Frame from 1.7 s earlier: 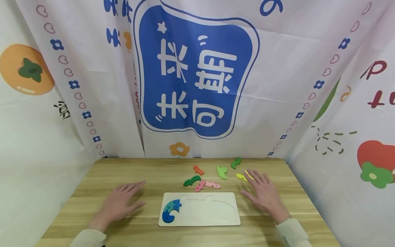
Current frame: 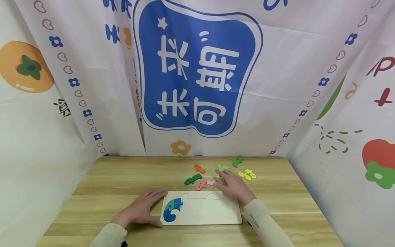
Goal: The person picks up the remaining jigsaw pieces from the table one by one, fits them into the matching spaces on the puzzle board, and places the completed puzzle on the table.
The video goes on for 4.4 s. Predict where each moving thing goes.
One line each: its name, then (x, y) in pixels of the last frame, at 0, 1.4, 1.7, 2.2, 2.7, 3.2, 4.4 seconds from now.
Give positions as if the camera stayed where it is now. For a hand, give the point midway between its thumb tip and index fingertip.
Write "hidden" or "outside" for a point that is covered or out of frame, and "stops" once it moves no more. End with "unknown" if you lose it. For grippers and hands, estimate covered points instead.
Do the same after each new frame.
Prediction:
dark green puzzle piece: (193, 179) (193, 179) (193, 179) (193, 179) (193, 179) (194, 179) (195, 170)
right hand: (209, 176) (208, 183) (208, 183) (207, 181) (193, 177) (190, 178) (194, 172)

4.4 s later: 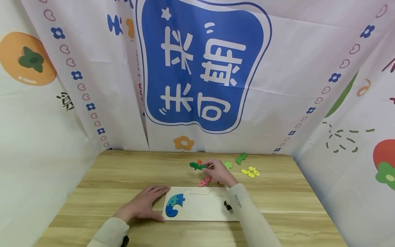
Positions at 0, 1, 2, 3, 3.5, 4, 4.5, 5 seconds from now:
dark green puzzle piece: (197, 166) (206, 155) (205, 154) (207, 167) (208, 169) (206, 175) (197, 187) (191, 193)
right hand: (197, 168) (203, 160) (203, 159) (202, 160) (204, 161) (200, 166) (190, 177) (185, 183)

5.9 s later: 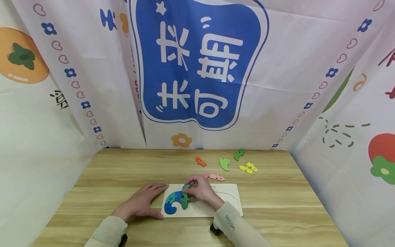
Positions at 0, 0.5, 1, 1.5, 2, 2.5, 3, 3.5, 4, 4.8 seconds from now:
right hand: (179, 187) (178, 187) (179, 187) (179, 189) (179, 189) (179, 190) (188, 183) (206, 171) (212, 173) (211, 176)

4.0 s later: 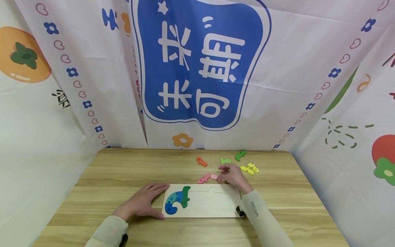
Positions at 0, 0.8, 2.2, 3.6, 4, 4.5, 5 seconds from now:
light pink puzzle piece: (215, 177) (217, 177) (218, 167) (214, 170) (216, 169) (219, 173) (220, 175)
right hand: (213, 173) (212, 177) (211, 165) (208, 167) (209, 165) (211, 170) (213, 173)

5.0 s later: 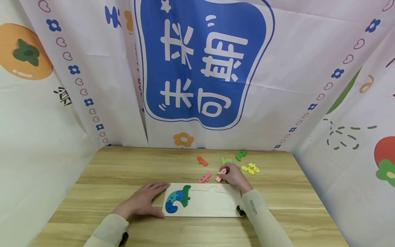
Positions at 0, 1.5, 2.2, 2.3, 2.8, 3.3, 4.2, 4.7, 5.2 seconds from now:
deep pink puzzle piece: (205, 177) (205, 177) (204, 177) (204, 177) (205, 172) (209, 165) (213, 161) stops
right hand: (214, 172) (211, 171) (202, 177) (202, 177) (203, 172) (206, 164) (208, 158) stops

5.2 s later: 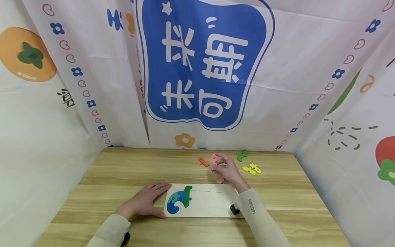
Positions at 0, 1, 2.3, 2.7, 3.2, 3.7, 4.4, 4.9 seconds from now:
deep pink puzzle piece: (214, 161) (208, 171) (194, 193) (193, 197) stops
right hand: (208, 160) (202, 165) (189, 188) (188, 192) (187, 193) (187, 193) (187, 197) (187, 197)

